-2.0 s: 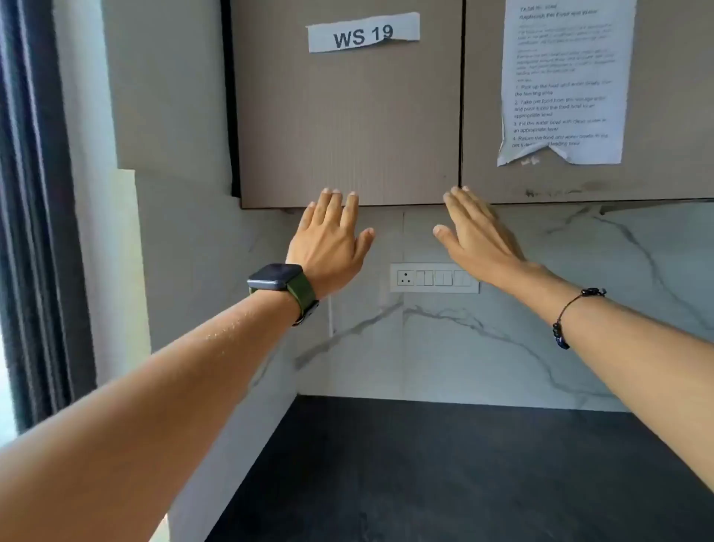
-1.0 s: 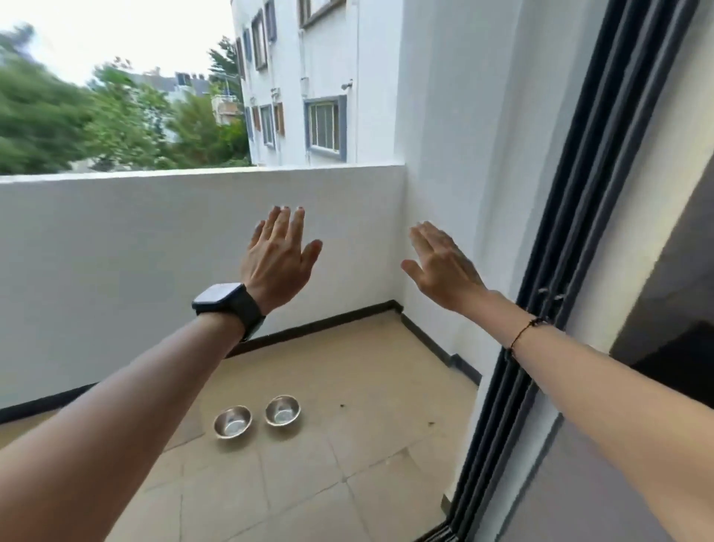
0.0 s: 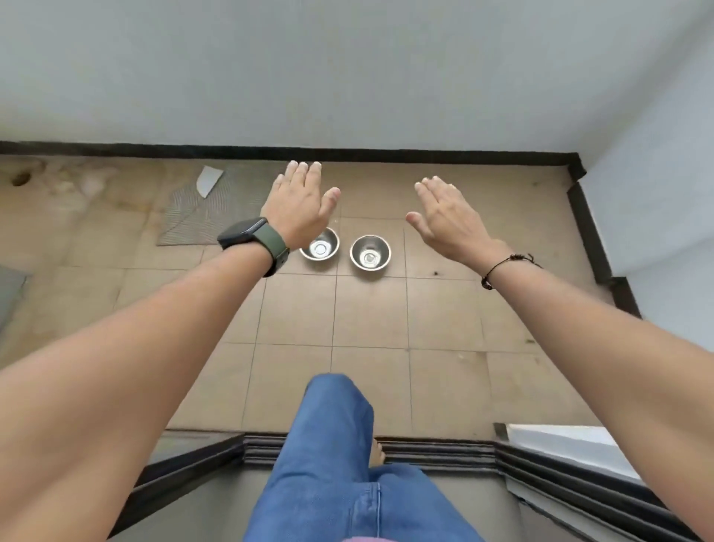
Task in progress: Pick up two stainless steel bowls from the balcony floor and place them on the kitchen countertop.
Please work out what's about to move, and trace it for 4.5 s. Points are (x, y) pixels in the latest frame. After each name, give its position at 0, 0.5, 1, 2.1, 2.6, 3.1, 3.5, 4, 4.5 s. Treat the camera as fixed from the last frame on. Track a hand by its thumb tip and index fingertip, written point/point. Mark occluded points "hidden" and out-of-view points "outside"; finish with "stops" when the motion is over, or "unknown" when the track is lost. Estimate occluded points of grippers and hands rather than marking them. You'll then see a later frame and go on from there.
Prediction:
stainless steel bowl: (320, 245) (320, 245) (320, 245) (330, 239) (403, 154) (617, 186) outside outside hidden
stainless steel bowl: (370, 253) (370, 253) (370, 253) (392, 224) (471, 170) outside outside outside hidden
left hand: (332, 188)/(312, 161) (328, 171)/(318, 172) (334, 236)/(334, 238) (343, 323)/(337, 320) (385, 165)/(387, 153) (573, 190)/(586, 176) (702, 294)/outside outside unknown
right hand: (410, 212)/(422, 180) (380, 182)/(388, 173) (380, 235)/(387, 239) (397, 245)/(398, 243) (470, 203)/(476, 196) (713, 345)/outside outside outside unknown

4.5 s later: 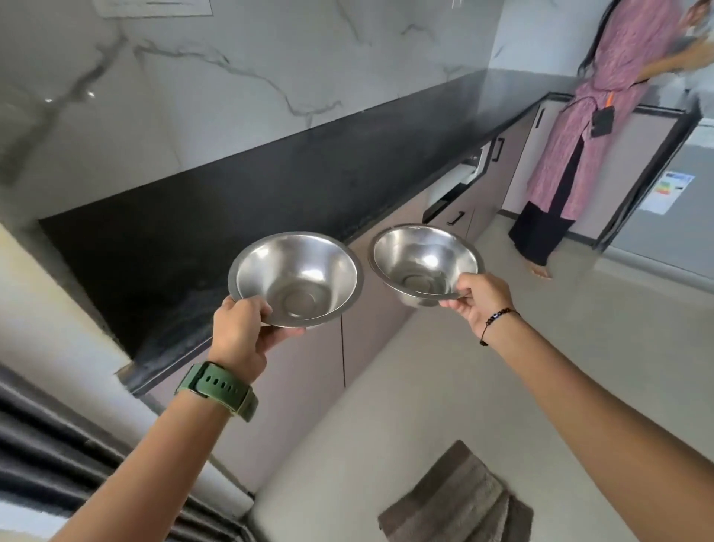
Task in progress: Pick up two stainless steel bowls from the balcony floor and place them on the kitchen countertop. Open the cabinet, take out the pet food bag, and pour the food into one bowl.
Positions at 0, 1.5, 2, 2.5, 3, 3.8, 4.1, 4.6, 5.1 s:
stainless steel bowl: (296, 279) (222, 165) (231, 162) (243, 105) hidden hidden hidden hidden hidden
stainless steel bowl: (425, 264) (297, 144) (297, 137) (297, 85) hidden hidden hidden hidden hidden
left hand: (271, 311)/(264, 294) (214, 185)/(207, 185) (215, 180)/(216, 188) (172, 8)/outside outside outside outside unknown
right hand: (456, 291)/(451, 279) (315, 156)/(310, 151) (304, 142)/(310, 127) (225, 2)/outside outside outside outside unknown

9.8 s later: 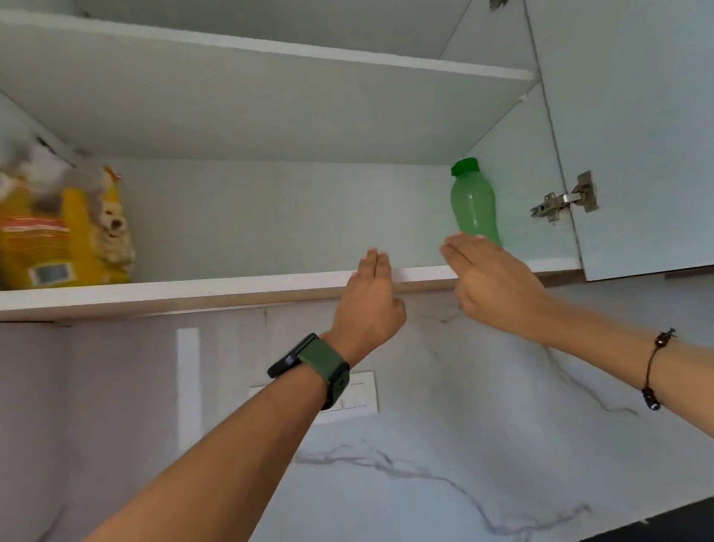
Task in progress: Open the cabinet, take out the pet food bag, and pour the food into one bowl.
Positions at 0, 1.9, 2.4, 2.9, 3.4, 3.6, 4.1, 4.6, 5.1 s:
yellow pet food bag: (65, 229) (54, 222) (35, 202) (5, 200) outside outside outside outside outside
left hand: (386, 293)/(376, 244) (91, 262)/(65, 247) (43, 231)/(26, 223) (54, 240)/(2, 234) (14, 238)/outside outside outside unknown
right hand: (476, 295)/(457, 258) (102, 279)/(98, 276) (113, 260)/(84, 254) (99, 193)/(89, 242) (82, 170)/(50, 208) (94, 209)/(94, 219) (131, 488)/(139, 515) outside outside

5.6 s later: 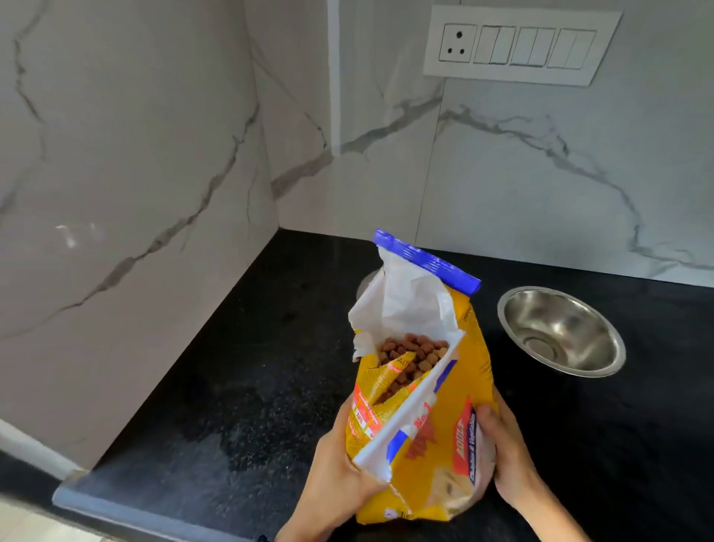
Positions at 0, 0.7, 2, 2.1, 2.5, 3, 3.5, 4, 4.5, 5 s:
yellow pet food bag: (422, 386) (492, 322) (501, 327) (499, 329) (497, 325) (493, 324) (495, 319) (498, 317) (495, 311) (499, 311)
left hand: (400, 486)/(379, 388) (492, 339)/(461, 323) (486, 324)/(465, 321) (482, 326)/(461, 322) (478, 322)/(458, 323) (470, 319)/(458, 319) (470, 316)/(459, 317) (474, 316)/(454, 318) (475, 309)/(457, 308) (477, 311)/(459, 311)
right hand: (482, 418)/(448, 374) (537, 288)/(512, 304) (523, 287)/(526, 323) (520, 292)/(525, 325) (515, 281)/(520, 314) (512, 274)/(515, 305) (511, 272)/(515, 304) (518, 271)/(517, 303) (515, 273)/(512, 297) (520, 272)/(522, 300)

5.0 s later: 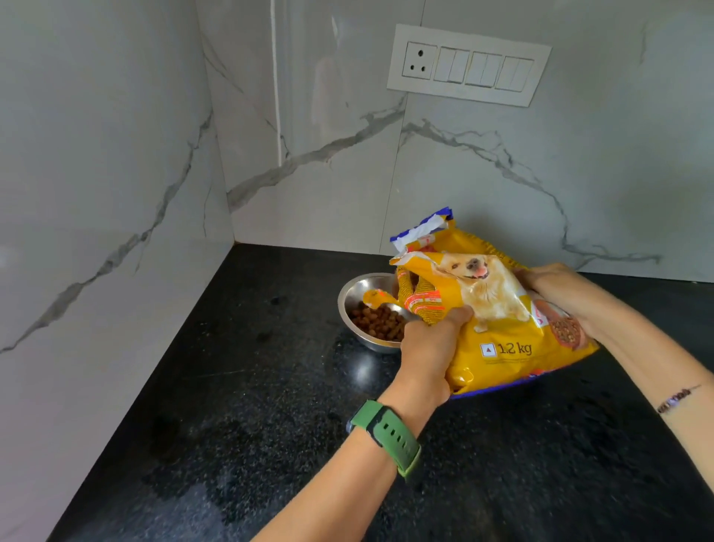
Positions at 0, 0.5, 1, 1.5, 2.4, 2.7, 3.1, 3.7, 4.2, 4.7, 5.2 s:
left hand: (475, 309)/(450, 311) (479, 303)/(451, 306) (480, 306)/(451, 310) (482, 310)/(460, 310) (485, 308)/(465, 309) (489, 303)/(462, 305) (487, 306)/(460, 309) (488, 307)/(472, 307) (496, 301)/(468, 302) (491, 305)/(474, 305) (491, 306)/(470, 306)
right hand: (503, 270)/(504, 296) (503, 264)/(504, 292) (499, 267)/(504, 293) (504, 267)/(510, 295) (509, 260)/(516, 289) (516, 256)/(519, 285) (512, 260)/(517, 288) (519, 252)/(520, 283) (521, 250)/(524, 277) stops

